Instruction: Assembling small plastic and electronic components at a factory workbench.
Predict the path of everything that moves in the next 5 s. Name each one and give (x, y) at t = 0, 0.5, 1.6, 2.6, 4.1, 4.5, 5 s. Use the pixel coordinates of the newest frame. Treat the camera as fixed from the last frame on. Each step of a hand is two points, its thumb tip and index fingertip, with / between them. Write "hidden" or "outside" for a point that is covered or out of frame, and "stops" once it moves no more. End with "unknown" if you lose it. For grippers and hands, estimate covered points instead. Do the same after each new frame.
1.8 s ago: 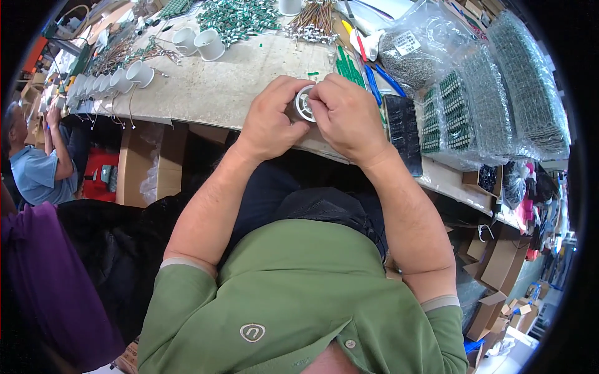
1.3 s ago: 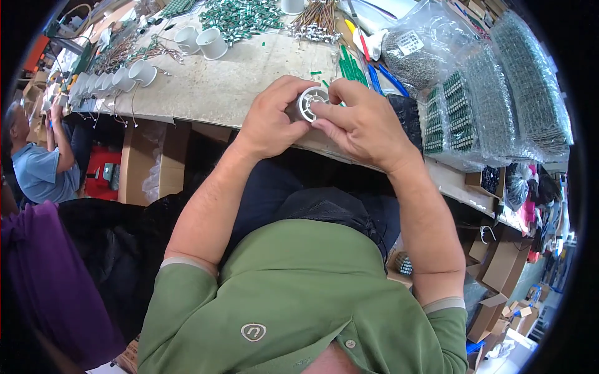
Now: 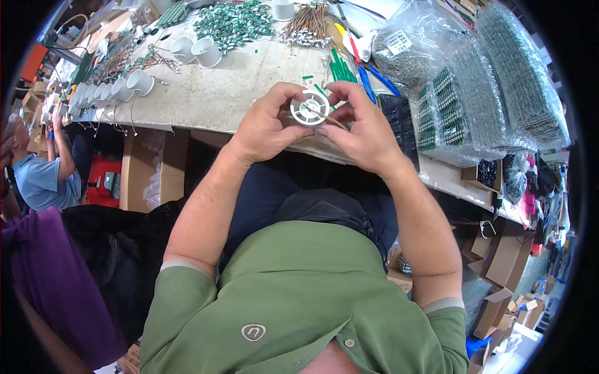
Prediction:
white plastic cylindrical housing: (310, 108) (311, 111) (311, 90) (308, 92) (318, 110) (318, 110) (331, 100)
thin wire with small circuit board and connector: (333, 121) hidden (315, 93) (324, 84) (315, 91) (318, 93) (325, 89)
left hand: (308, 134)/(301, 99) (307, 136)/(302, 96) (290, 77)/(311, 82) (289, 67)/(311, 76) (310, 93)/(310, 94) (305, 97)/(306, 88) (325, 95)/(348, 77)
right hand: (325, 125)/(324, 113) (322, 101)/(321, 101) (329, 105)/(328, 96) (335, 79)/(331, 70) (323, 97)/(317, 85) (329, 101)/(326, 100) (337, 98)/(332, 97)

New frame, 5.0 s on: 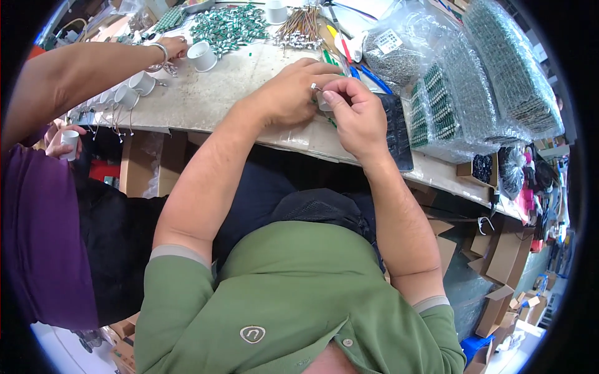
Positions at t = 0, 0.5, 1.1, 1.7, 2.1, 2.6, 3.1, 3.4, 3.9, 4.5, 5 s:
white plastic cylindrical housing: (325, 100) (318, 87) (310, 85) (305, 84) (324, 94) (330, 105) (333, 109) (330, 107) (338, 105) (332, 104) (299, 114)
thin wire with small circuit board and connector: (318, 90) (324, 82) (313, 81) (310, 83) (307, 84) (327, 99) (331, 100) (334, 106) (309, 88) (304, 108) hidden
left hand: (319, 96)/(341, 77) (319, 112)/(318, 75) (318, 108)/(307, 73) (312, 105)/(296, 64) (324, 117)/(318, 71) (328, 128)/(332, 91) (331, 117)/(333, 96) (313, 91)/(320, 88) (276, 65)/(281, 68) (307, 119)/(315, 70) (299, 148)/(303, 94)
right hand: (330, 97)/(326, 97) (340, 83)/(334, 84) (329, 85)/(330, 90) (320, 83)/(317, 86) (336, 99)/(335, 97) (348, 107)/(346, 102) (344, 109)/(342, 107) (327, 120)/(332, 95) (327, 126)/(351, 78) (335, 92)/(335, 90) (296, 109)/(309, 93)

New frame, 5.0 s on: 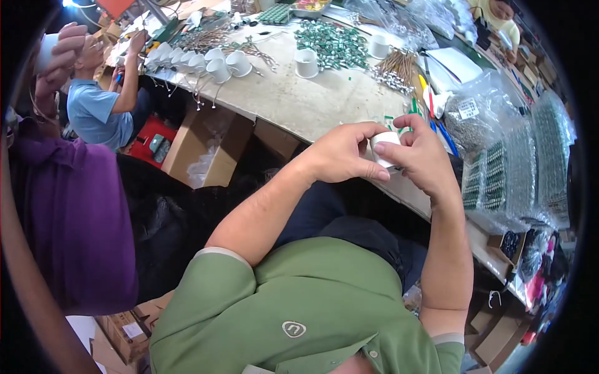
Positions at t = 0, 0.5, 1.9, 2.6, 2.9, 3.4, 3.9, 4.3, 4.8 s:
white plastic cylindrical housing: (386, 149) (321, 96) (245, 74) stops
bunch of wires with small green circuit boards: (253, 50) (253, 50) (263, 50) (321, 96) (326, 99) (341, 104) (299, 86) (316, 93) (316, 93)
thin wire with small circuit board and connector: hidden hidden hidden hidden hidden (389, 126) (397, 129) (420, 152) (433, 176)
left hand: (372, 177)/(389, 132) (320, 113)/(311, 85) (291, 73)/(291, 73) (377, 143)/(388, 129) (308, 106)/(313, 94) (312, 106)/(312, 91) (350, 107)/(354, 93) (402, 160)/(407, 156) (374, 130)/(381, 122)
right hand: (384, 143)/(394, 132) (368, 132)/(382, 97) (375, 167)/(376, 159) (403, 158)/(403, 151) (357, 129)/(364, 116) (411, 135)/(411, 139) (418, 151)/(417, 154) (434, 156)/(430, 157) (462, 144)/(460, 141)

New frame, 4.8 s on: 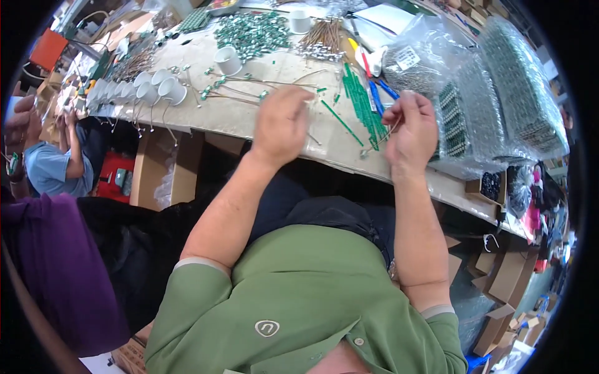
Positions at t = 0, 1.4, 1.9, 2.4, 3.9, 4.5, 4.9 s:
white plastic cylindrical housing: (299, 22) (299, 22) (299, 22) (299, 22) (346, 105) (349, 107) (351, 114)
thin wire with small circuit board and connector: (382, 137) (345, 122) (336, 118) (328, 117) (367, 121) (367, 116) (367, 113)
left hand: (304, 108)/(309, 98) (336, 120)/(334, 119) (321, 122)/(320, 120) (320, 50)/(316, 44) (357, 136)/(360, 83) (348, 132)/(345, 93) (354, 135)/(349, 98)
right hand: (405, 96)/(402, 94) (354, 123)/(352, 126) (345, 124)/(340, 126) (355, 116)/(350, 117) (373, 126)/(369, 125) (377, 117)/(378, 115) (372, 121)/(372, 120)

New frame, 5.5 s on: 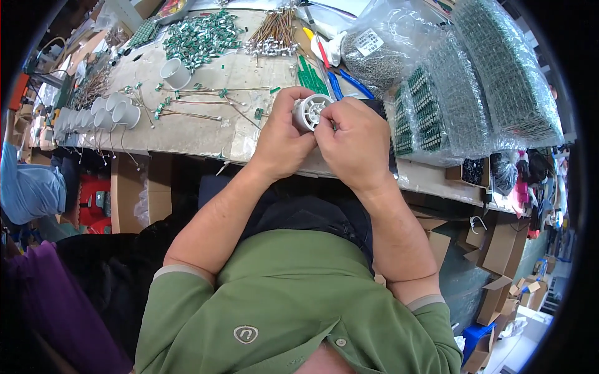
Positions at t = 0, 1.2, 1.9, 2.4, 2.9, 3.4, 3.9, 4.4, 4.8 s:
white plastic cylindrical housing: (313, 112) (319, 119) (325, 119) (318, 118) (315, 116) (317, 120) (314, 129) (316, 115) (315, 125)
thin wire with small circuit board and connector: (316, 120) hidden hidden (333, 111) (325, 111) (325, 115) hidden hidden hidden
left hand: (316, 135)/(309, 97) (319, 141)/(322, 103) (323, 144)/(326, 105) (324, 144)/(321, 105) (323, 143)/(321, 103) (319, 143)/(320, 107) (314, 141)/(316, 111) (318, 136)/(319, 104) (313, 141)/(318, 111)
right hand: (327, 122)/(329, 121) (339, 121)/(331, 116) (339, 118)/(337, 113) (337, 116)/(334, 110) (332, 112)/(332, 112) (334, 118)/(336, 119) (324, 129)/(332, 133) (330, 116)/(333, 121) (330, 125)/(334, 129)

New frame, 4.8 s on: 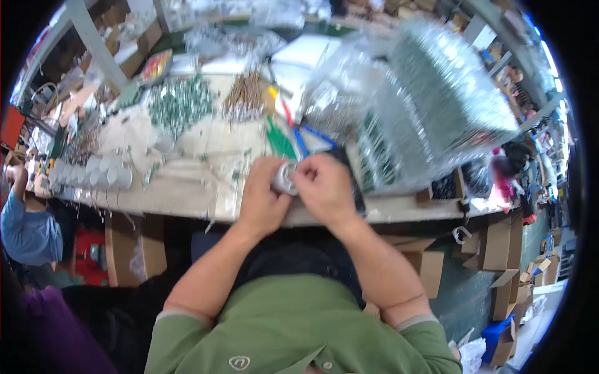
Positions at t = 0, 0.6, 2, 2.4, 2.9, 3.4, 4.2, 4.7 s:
white plastic cylindrical housing: (285, 178) (285, 173) (280, 158) (279, 162) (281, 170) (269, 172) (280, 171) (284, 176)
left hand: (286, 191)/(286, 165) (287, 191)/(288, 162) (287, 179)/(276, 143) (287, 182)/(279, 148) (283, 190)/(276, 157) (280, 188)/(272, 156) (283, 188)/(278, 159) (287, 187)/(284, 160)
right hand: (297, 176)/(302, 179) (299, 176)/(298, 175) (305, 166)/(300, 160) (299, 167)/(295, 163) (286, 173)/(286, 170) (288, 171)/(287, 170) (290, 169)/(294, 171) (292, 171)/(297, 172)

